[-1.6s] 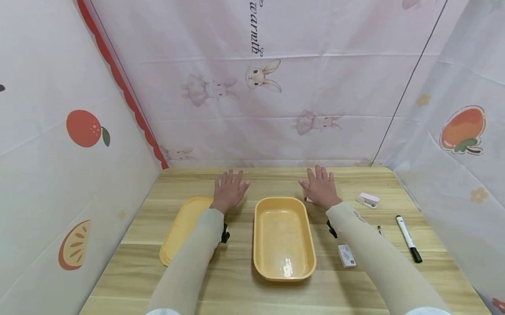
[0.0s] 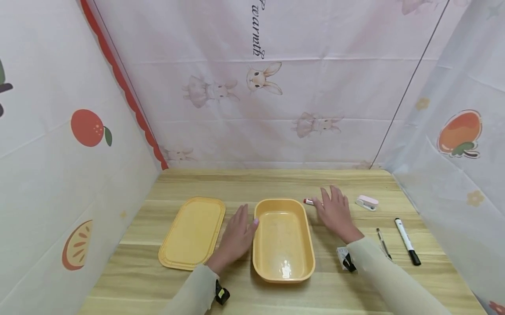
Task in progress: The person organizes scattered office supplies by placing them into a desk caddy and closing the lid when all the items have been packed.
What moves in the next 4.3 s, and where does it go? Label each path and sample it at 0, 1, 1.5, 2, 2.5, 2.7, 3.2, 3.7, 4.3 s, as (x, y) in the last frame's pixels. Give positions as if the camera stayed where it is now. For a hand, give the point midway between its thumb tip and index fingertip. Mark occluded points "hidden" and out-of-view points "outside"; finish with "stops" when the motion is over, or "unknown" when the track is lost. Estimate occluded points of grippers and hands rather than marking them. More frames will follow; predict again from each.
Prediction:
white marker with black cap: (407, 242) (407, 242) (407, 242) (407, 242) (407, 242) (407, 242) (403, 235) (404, 233) (372, 217)
left hand: (248, 210) (253, 233) stops
right hand: (314, 192) (330, 207) (345, 216) (372, 222) (396, 228) (401, 231) (404, 236) (405, 238) (368, 217)

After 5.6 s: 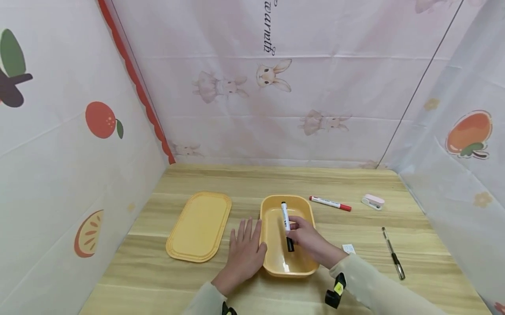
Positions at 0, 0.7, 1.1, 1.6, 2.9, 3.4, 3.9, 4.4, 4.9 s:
white marker with black cap: (287, 227) (269, 239) stops
right hand: (282, 227) (274, 233) (272, 231) (290, 208) (328, 196) (325, 200) (326, 201) (331, 199) (326, 196)

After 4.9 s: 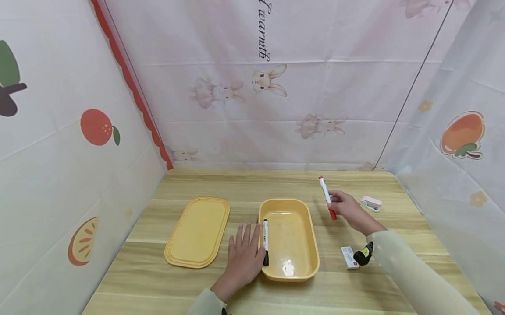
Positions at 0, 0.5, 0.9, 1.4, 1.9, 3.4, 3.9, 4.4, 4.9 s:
white marker with red cap: (327, 198) (316, 203) (303, 215) (288, 231) (285, 242) (272, 246) stops
right hand: (323, 198) (311, 203) (299, 216) (282, 231) (279, 243) (303, 225) (338, 223) (369, 226) (384, 237)

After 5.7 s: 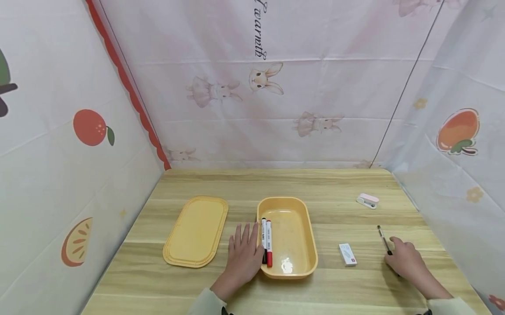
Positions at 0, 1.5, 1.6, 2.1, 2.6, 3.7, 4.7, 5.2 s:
thin black gel pen: (388, 249) (372, 241) (370, 239) (354, 231) (321, 217) (284, 233) (278, 238) (278, 238)
right hand: (386, 247) (368, 240) (367, 238) (349, 228) (318, 217) (280, 235) (286, 218) (300, 205)

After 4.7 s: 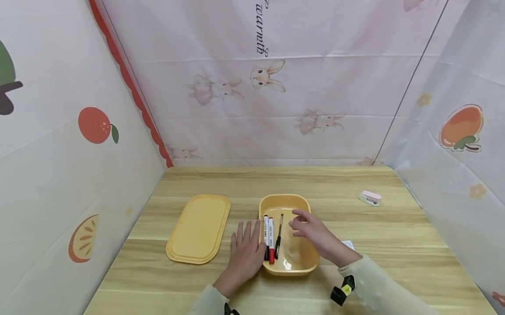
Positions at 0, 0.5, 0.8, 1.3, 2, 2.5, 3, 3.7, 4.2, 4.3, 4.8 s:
small pink stapler: (370, 198) (370, 198) (370, 198) (370, 198) (370, 198) (371, 197) (371, 197) (371, 196) (369, 197) (367, 197) (353, 191)
right hand: (288, 217) (302, 204) (315, 199) (340, 198) (367, 189) (368, 191) (368, 192) (366, 193) (365, 193) (363, 192) (348, 188)

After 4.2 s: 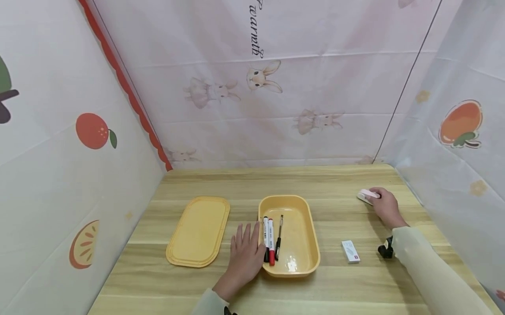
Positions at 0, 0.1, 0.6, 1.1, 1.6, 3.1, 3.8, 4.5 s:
small pink stapler: (368, 196) (367, 196) (352, 190) (329, 191) (303, 207) (286, 229) stops
right hand: (365, 192) (363, 192) (347, 188) (325, 190) (299, 205) (282, 229) (279, 224) (290, 206)

